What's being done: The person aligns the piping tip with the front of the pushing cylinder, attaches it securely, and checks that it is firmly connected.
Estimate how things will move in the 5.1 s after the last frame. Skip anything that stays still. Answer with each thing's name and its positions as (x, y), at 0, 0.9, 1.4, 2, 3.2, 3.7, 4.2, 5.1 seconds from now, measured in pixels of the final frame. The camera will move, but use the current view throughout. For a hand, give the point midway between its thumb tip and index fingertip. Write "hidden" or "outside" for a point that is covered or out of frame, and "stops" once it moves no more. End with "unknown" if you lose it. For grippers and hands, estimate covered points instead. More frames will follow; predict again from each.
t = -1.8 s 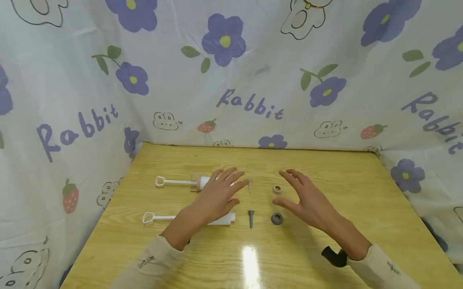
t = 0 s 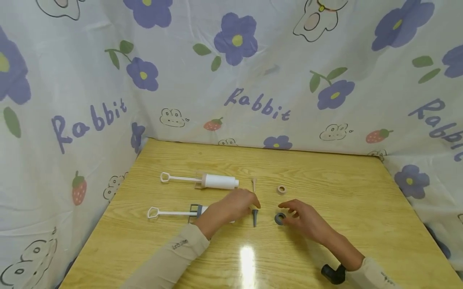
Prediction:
gray piping tip: (255, 217) (255, 219) (254, 220) (257, 216) (256, 208) (255, 205) (251, 203) (247, 205)
gray coupler ring: (280, 218) (280, 218) (280, 218) (280, 218) (279, 212) stops
left hand: (248, 208) (249, 212) (246, 214) (247, 211) (247, 204) (246, 202) (241, 201) (237, 203)

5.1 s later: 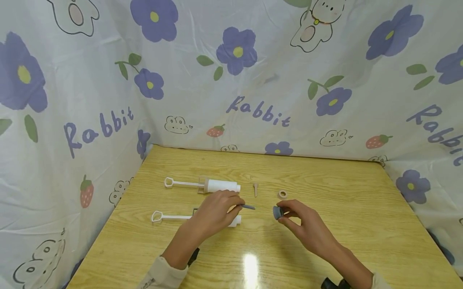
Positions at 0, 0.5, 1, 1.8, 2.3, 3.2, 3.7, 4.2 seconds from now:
gray piping tip: (247, 207) (245, 208) (245, 207) (248, 206) (251, 207) (256, 208) stops
gray coupler ring: (278, 212) (277, 212) (277, 210) (273, 210) (272, 208) (270, 208) stops
left hand: (238, 206) (236, 206) (234, 206) (236, 207) (240, 207) (245, 208) stops
right hand: (269, 212) (268, 211) (268, 209) (265, 209) (264, 208) (262, 208) stops

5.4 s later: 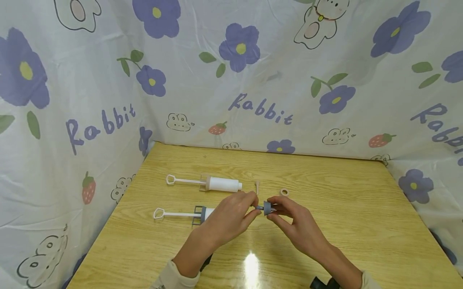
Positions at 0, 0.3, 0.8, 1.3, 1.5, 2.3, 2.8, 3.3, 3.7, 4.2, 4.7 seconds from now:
gray piping tip: (261, 208) (262, 209) (273, 211) (274, 210) (275, 210) (277, 210) (277, 210) (277, 211) (279, 210) stops
left hand: (252, 209) (253, 210) (256, 210) (257, 212) (257, 213) (259, 212) (258, 213) (256, 211) (254, 207) (245, 205) (237, 207)

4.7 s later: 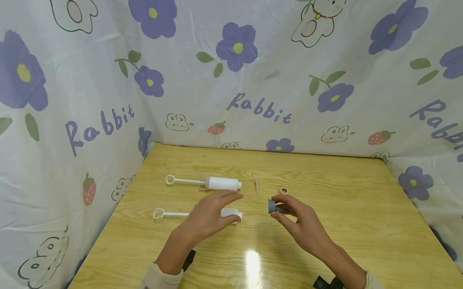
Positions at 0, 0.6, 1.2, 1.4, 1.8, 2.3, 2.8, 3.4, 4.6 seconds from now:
large white piping cylinder with gray grip: (226, 213) (226, 213) (226, 213) (226, 213) (226, 213) (226, 213) (210, 220) (212, 218) (211, 210)
left hand: (236, 206) (230, 207) (223, 208) (221, 208) (218, 208) (215, 210) (213, 212) (213, 213) (217, 207)

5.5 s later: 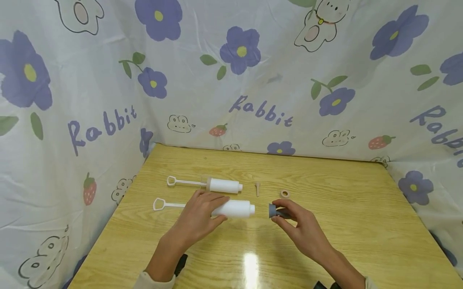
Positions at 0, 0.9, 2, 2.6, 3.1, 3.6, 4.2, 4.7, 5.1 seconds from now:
large white piping cylinder with gray grip: (226, 209) (231, 208) (237, 209) stops
left hand: (223, 208) (228, 207) (233, 208) stops

